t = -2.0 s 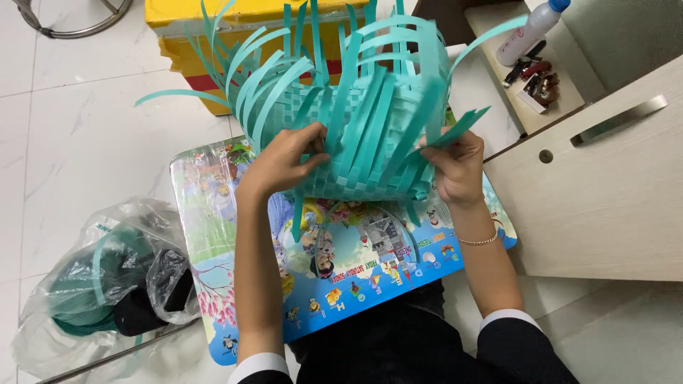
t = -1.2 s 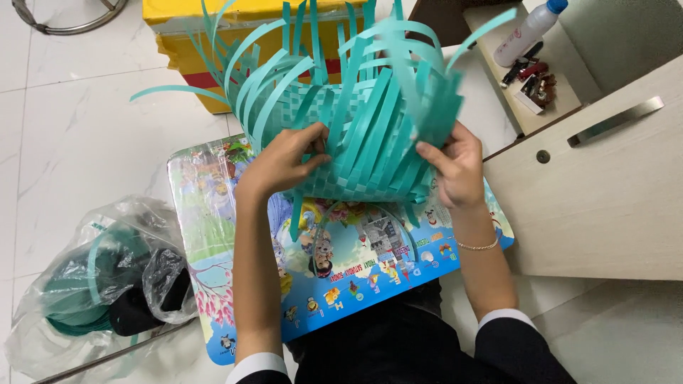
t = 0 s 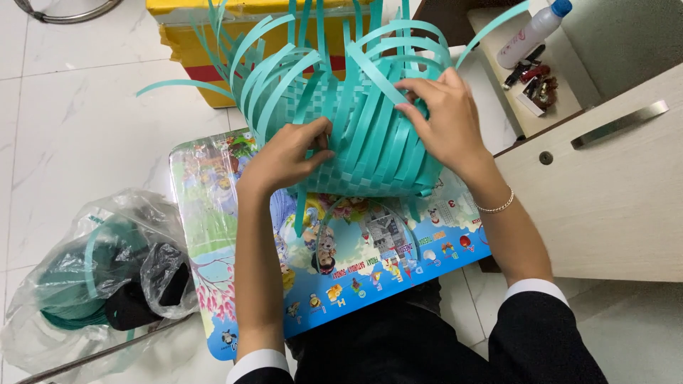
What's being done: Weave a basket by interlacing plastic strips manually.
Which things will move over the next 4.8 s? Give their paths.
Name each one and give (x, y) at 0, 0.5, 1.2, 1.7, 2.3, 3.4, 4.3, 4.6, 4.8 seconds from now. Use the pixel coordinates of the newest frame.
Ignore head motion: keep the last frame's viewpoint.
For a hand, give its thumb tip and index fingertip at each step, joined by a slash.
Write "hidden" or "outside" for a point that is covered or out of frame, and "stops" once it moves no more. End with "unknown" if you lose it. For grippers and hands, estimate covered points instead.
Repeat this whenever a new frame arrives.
left hand: (329, 155)/(323, 147) (329, 155)/(331, 145) (331, 154)/(325, 148) (331, 154)/(325, 148) (331, 155)/(336, 143) (334, 157)/(338, 146) stops
right hand: (396, 105)/(396, 86) (408, 102)/(407, 98) (413, 91)/(413, 88) (423, 95)/(419, 83) (403, 96)/(411, 106) (409, 106)/(414, 106) (403, 120)/(418, 113) (403, 138)/(428, 117) (410, 146)/(424, 122)

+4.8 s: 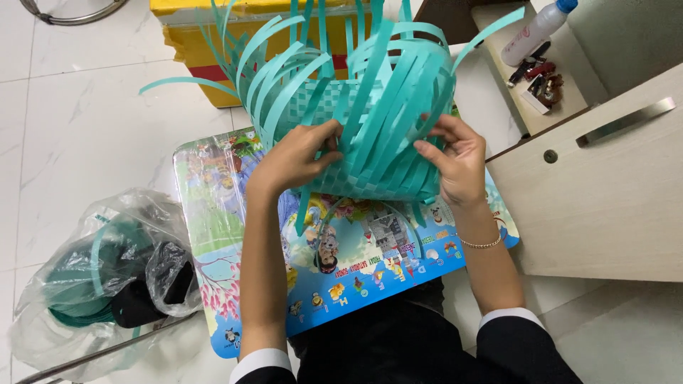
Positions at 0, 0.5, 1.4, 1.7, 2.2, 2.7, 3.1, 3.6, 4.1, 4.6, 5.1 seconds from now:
left hand: (335, 158)/(339, 147) (334, 158)/(337, 148) (337, 158)/(342, 145) (339, 159)/(343, 147) (340, 165)/(343, 151) (346, 168)/(343, 154) (366, 172)/(337, 167) (371, 163)/(353, 168) (370, 165)/(348, 167) (375, 167)/(350, 171) (369, 162)/(345, 169)
right hand: (413, 144)/(426, 121) (418, 152)/(424, 151) (415, 154)/(419, 148) (421, 163)/(428, 163) (410, 153)/(410, 157) (394, 142)/(409, 154) (382, 147)/(376, 123) (384, 137)/(388, 134) (394, 128)/(401, 127) (405, 126)/(406, 124) (382, 139)/(396, 144)

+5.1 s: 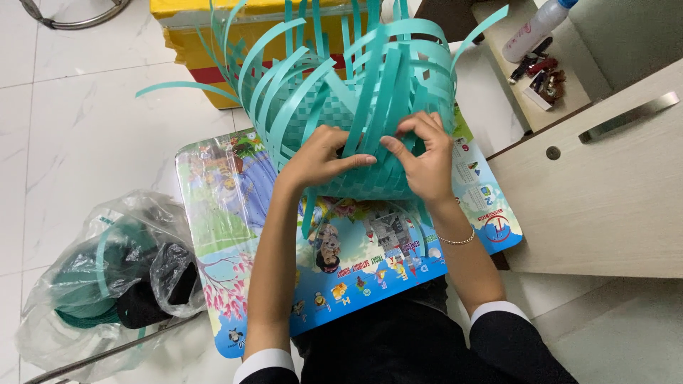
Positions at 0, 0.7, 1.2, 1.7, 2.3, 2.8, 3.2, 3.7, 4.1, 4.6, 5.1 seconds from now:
left hand: (368, 158)/(345, 165) (378, 155)/(348, 163) (367, 156)/(335, 163) (366, 151)/(354, 152) (369, 158)/(355, 153) (363, 145)/(350, 154) (364, 145)/(341, 160) (365, 144)/(335, 166) (362, 149)/(339, 169) (327, 107)/(341, 123) (330, 116)/(327, 121)
right hand: (380, 135)/(395, 140) (369, 141)/(392, 145) (375, 135)/(389, 141) (386, 115)/(398, 140) (385, 120)/(393, 138) (380, 128)/(392, 141) (370, 137)/(381, 143) (372, 150)/(377, 149) (383, 142)/(384, 137) (372, 178)/(398, 135) (377, 173)/(384, 147)

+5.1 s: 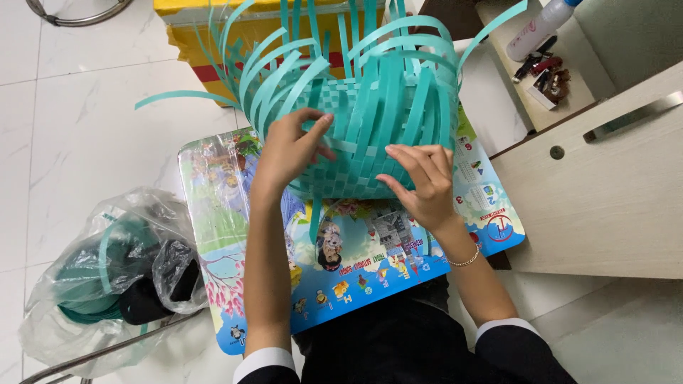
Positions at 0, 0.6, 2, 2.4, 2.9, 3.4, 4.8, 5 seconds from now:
left hand: (331, 116)/(329, 121) (348, 175)/(353, 142) (346, 183)/(349, 143) (348, 183)/(350, 143) (347, 181)/(353, 143) (350, 180)/(349, 148) (378, 181)/(372, 154) (382, 188)/(374, 154)
right hand: (379, 174)/(386, 148) (381, 169)/(384, 157) (381, 188)/(391, 147) (414, 185)/(460, 134) (423, 183)/(467, 153) (415, 183)/(452, 159) (440, 150)/(460, 111) (439, 151)/(460, 117)

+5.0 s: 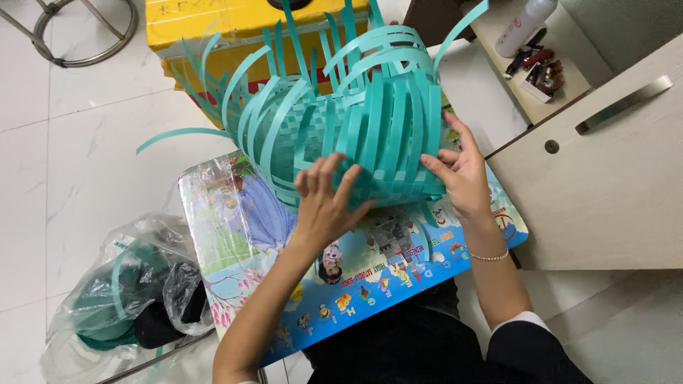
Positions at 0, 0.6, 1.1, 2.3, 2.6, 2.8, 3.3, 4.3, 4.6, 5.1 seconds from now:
left hand: (374, 200)/(361, 168) (382, 202)/(377, 172) (380, 205)/(380, 183) (384, 208)/(381, 180) (386, 206)/(380, 183) (386, 201)/(378, 178) (387, 206)/(373, 190) (342, 179)/(335, 177) (333, 182)/(326, 174) (321, 182)/(325, 175)
right hand: (427, 158)/(445, 122) (442, 155)/(442, 156) (404, 152)/(408, 134) (397, 145)/(415, 108) (405, 141)/(423, 108) (432, 120)/(478, 91) (360, 171)/(355, 156) (369, 178)/(365, 152) (390, 181)/(406, 147) (363, 184)/(358, 169)

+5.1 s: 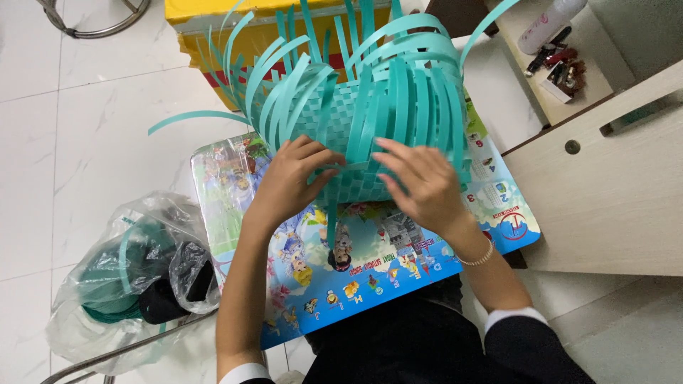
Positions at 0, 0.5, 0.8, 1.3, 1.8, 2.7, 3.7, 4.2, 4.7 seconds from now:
teal woven plastic-strip basket: (363, 126) (363, 126) (364, 126) (366, 124) (368, 124) (373, 129) (378, 123) stops
left hand: (336, 171)/(341, 164) (319, 154)/(340, 145) (350, 167)/(353, 153) (351, 175)/(354, 177) (357, 156)/(359, 141) (346, 165)/(344, 155) (388, 189)/(377, 160) (403, 164)/(386, 108) (398, 147)/(379, 120)
right hand: (378, 176)/(375, 159) (366, 159)/(358, 155) (366, 160)/(359, 156) (369, 154)/(368, 155) (431, 169)/(445, 147) (455, 192)/(465, 186) (449, 188)/(465, 178) stops

